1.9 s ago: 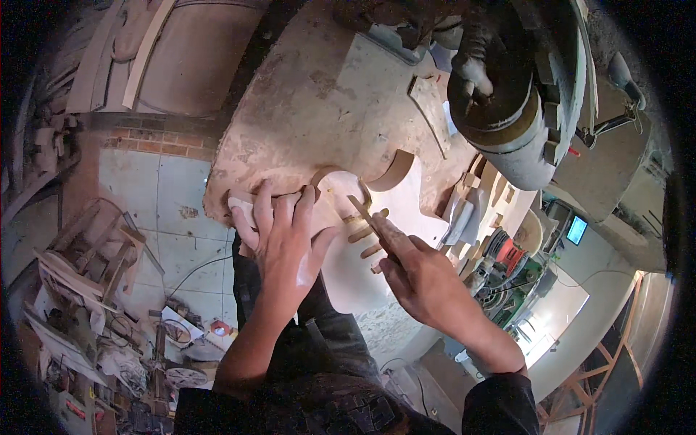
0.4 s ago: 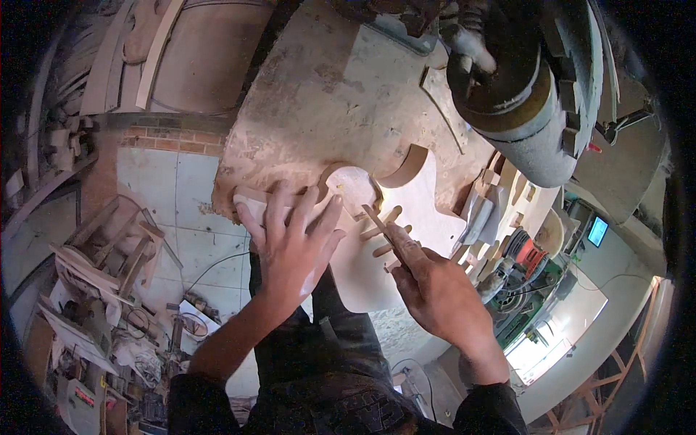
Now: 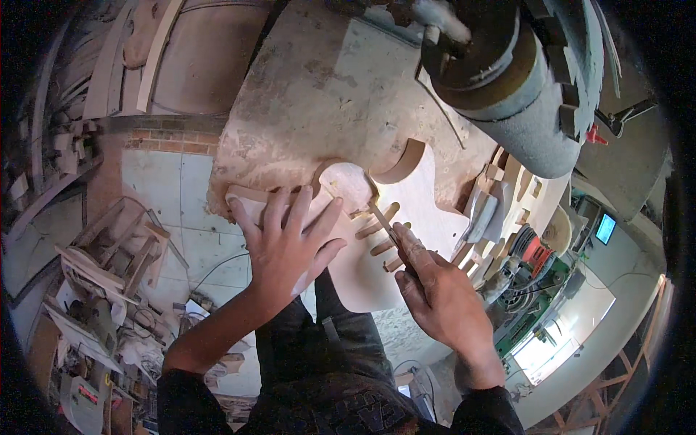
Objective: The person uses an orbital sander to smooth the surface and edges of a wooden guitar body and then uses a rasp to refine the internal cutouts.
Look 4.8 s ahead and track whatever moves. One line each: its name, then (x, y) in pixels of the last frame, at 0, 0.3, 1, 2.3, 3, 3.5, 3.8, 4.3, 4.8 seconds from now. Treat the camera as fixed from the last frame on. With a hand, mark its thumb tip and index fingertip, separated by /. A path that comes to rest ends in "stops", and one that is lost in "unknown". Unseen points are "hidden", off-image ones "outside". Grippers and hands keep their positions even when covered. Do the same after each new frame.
pale wooden guitar body with three slots: (357, 239) (358, 240) (372, 238) (367, 225) (357, 253) (357, 254) (358, 254) (361, 253) (364, 254)
red utility knife: (394, 239) (390, 240) (408, 225) (439, 191) (411, 258) (401, 260) (402, 259) (397, 254) (392, 253)
left hand: (337, 245)/(333, 207) (341, 243)/(339, 209) (356, 231)/(348, 216) (359, 140)/(313, 98) (406, 193)/(390, 154) stops
right hand: (404, 277)/(403, 226) (399, 277)/(400, 229) (424, 262)/(418, 217) (434, 207)/(441, 188) (411, 283)/(418, 243) (407, 285)/(406, 239) (412, 282)/(407, 240) (410, 280)/(401, 241) (395, 274)/(398, 233)

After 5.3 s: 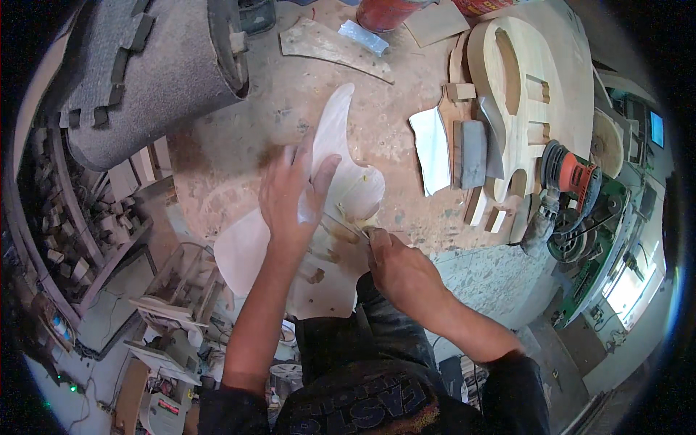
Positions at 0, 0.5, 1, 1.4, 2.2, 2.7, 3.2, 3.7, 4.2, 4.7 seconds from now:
pale wooden guitar body with three slots: (318, 241) (317, 242) (321, 242) (322, 241) (319, 243) (307, 235) stops
red utility knife: (367, 238) (369, 238) (374, 240) (374, 236) (377, 277) (365, 274) (357, 273) (359, 276) (345, 277) (368, 272)
left hand: (336, 161)/(310, 134) (335, 165)/(310, 133) (333, 219)/(301, 157) (333, 221)/(303, 157) (323, 231)/(274, 185) (321, 253)/(266, 195) (328, 257)/(272, 200) (333, 255)/(270, 195) stops
right hand: (378, 255)/(378, 243) (379, 254)/(380, 243) (376, 255)/(384, 248) (374, 248)/(378, 247) (361, 245)/(343, 258) (346, 241)/(334, 258) (341, 240)/(328, 254) (339, 242)/(331, 259) (329, 236)/(317, 253) (350, 240)/(339, 255)

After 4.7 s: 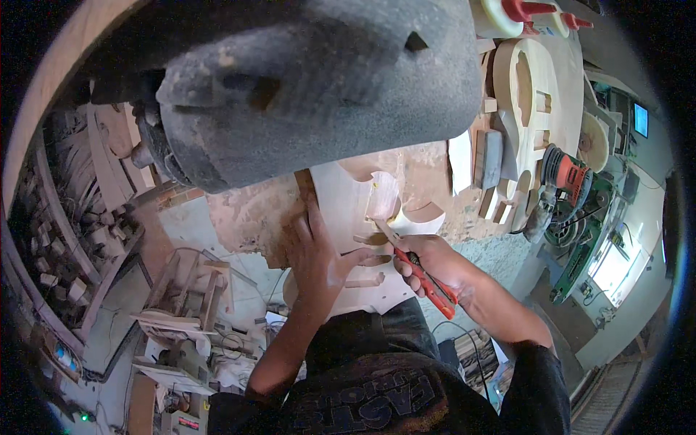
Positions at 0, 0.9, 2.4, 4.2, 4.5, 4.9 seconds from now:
pale wooden guitar body with three slots: (348, 232) (348, 232) (348, 233) (352, 229) (363, 236) (367, 241)
red utility knife: (416, 268) (418, 266) (408, 270) (422, 264) (419, 244) (457, 244)
left hand: (367, 255)/(308, 198) (368, 255)/(308, 200) (369, 254)/(309, 199) (362, 247)/(309, 203) (364, 216)/(298, 182) (358, 199)/(316, 183)
right hand: (398, 240)/(388, 255) (400, 241)/(391, 255) (387, 242)/(380, 257) (411, 231)/(399, 249) (410, 249)/(407, 251) (433, 240)/(445, 240)

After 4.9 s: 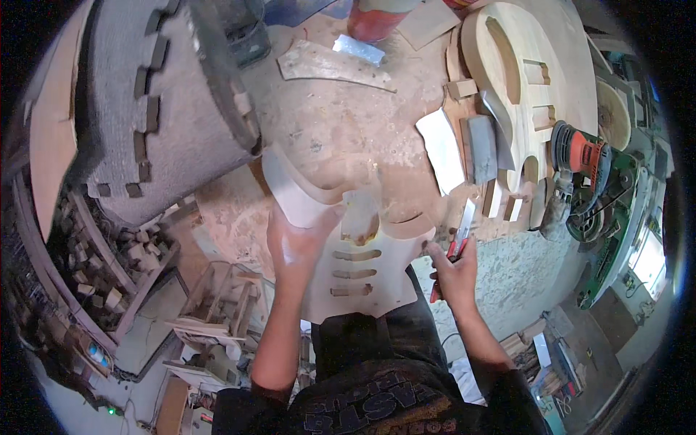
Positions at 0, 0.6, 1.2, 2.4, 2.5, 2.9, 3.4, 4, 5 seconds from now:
pale wooden guitar body with three slots: (350, 250) (374, 303) (320, 293) (391, 308) (387, 308) (390, 313) (392, 310) (387, 286) (384, 293)
red utility knife: (455, 248) (546, 301) (502, 154) (416, 273) stops
left hand: (333, 209)/(297, 197) (270, 299)/(268, 276) (246, 385)/(227, 334) (336, 337)/(318, 339) (336, 338)/(319, 341) (339, 342)/(320, 347) (345, 339)/(322, 345) (348, 318)/(314, 320) (349, 321)/(312, 333)
right hand: (427, 245)/(442, 244) (495, 320)/(531, 269) (457, 197)/(470, 146) (418, 293)/(420, 280) (415, 292)/(419, 279) (416, 292)/(425, 275) (417, 291)/(428, 277) (413, 286)/(427, 271) (408, 289)/(428, 274)

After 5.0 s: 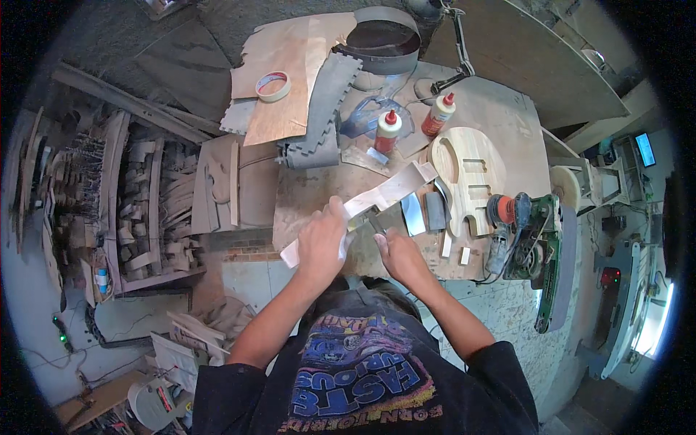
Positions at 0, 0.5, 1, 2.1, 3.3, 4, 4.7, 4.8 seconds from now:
left hand: (348, 232)/(336, 213) (350, 234)/(339, 212) (343, 224)/(341, 210) (343, 226)/(334, 206) (346, 219)/(337, 201) (344, 216)/(332, 195) (346, 217)/(339, 201) (346, 217)/(339, 201)

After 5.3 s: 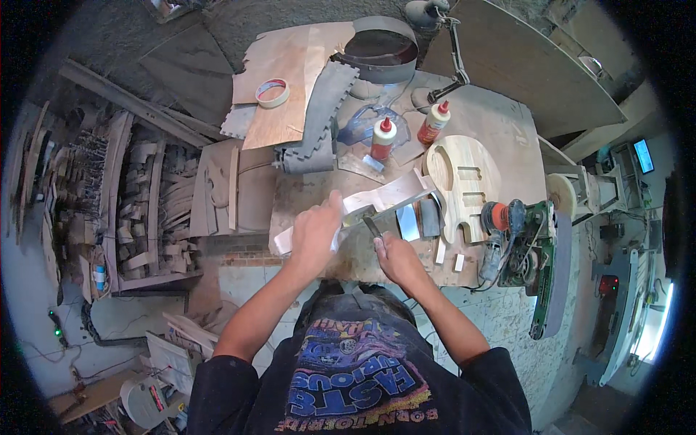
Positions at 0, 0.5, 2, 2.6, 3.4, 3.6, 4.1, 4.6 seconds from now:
left hand: (339, 226)/(333, 208) (340, 226)/(332, 206) (342, 218)/(336, 199) (331, 211)/(321, 184) (331, 205)/(325, 184) (332, 211)/(330, 193) (338, 225)/(341, 209) (340, 226)/(341, 211)
right hand: (375, 240)/(384, 247) (370, 236)/(379, 242) (377, 237)/(382, 241) (373, 222)/(378, 236) (376, 228)/(374, 231) (379, 236)/(372, 239) (379, 242)/(375, 255) (374, 249)/(376, 258)

